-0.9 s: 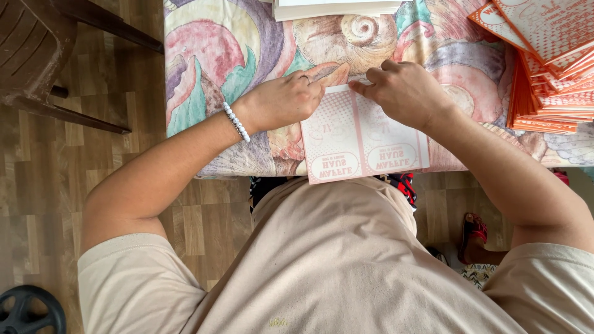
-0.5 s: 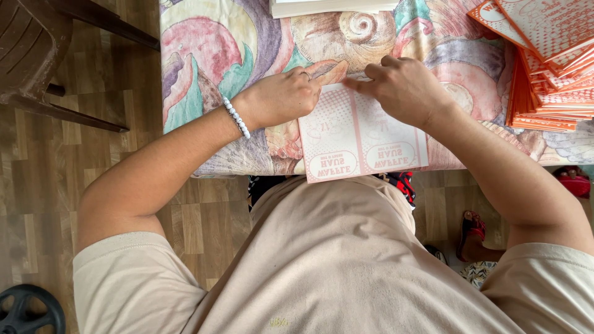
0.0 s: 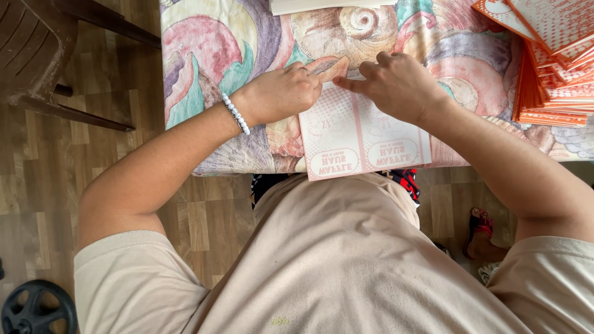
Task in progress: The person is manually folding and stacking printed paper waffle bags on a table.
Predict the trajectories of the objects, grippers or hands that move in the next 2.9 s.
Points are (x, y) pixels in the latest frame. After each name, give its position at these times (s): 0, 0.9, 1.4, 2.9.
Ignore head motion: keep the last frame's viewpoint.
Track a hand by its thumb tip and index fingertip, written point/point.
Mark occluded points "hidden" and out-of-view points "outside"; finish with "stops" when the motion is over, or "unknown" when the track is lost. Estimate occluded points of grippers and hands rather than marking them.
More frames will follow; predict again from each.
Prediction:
left hand: (300, 82)/(304, 93) (305, 94)/(322, 84) (314, 102)/(326, 92) (352, 98)/(369, 69)
right hand: (373, 83)/(337, 81) (373, 81)/(339, 79) (372, 81)/(373, 82) (402, 78)/(378, 72)

